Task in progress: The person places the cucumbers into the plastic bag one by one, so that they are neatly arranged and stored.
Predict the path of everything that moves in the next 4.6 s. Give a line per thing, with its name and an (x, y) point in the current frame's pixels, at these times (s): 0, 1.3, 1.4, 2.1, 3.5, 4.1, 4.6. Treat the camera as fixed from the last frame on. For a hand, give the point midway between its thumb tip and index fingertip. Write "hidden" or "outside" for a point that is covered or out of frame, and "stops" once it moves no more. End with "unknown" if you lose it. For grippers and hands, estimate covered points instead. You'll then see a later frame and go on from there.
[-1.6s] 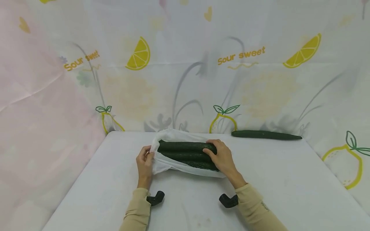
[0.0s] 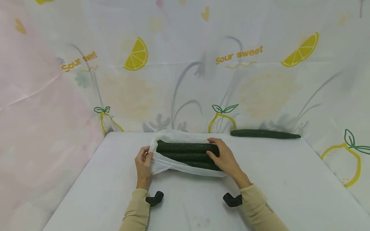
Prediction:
long slender green cucumber: (265, 133) (265, 133) (265, 133) (265, 133) (266, 139) (267, 142) (271, 146)
right hand: (205, 146) (237, 139) (243, 138) (273, 139) (278, 141) (276, 143) (278, 148)

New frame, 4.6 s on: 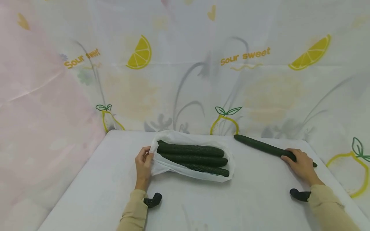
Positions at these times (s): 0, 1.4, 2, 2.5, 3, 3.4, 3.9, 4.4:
long slender green cucumber: (274, 151) (276, 156) (276, 152) (268, 145) (253, 143) (237, 147) (232, 152) (226, 159)
right hand: (282, 153) (284, 161) (287, 157) (284, 150) (266, 146) (250, 148) (246, 153) (237, 157)

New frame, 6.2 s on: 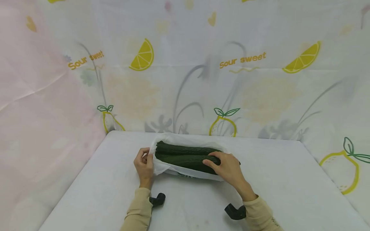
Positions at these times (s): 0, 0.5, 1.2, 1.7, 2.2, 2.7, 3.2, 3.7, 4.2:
right hand: (203, 160) (201, 162) (204, 171) (221, 175) (222, 164) (225, 161) (227, 159) (229, 163) (232, 162)

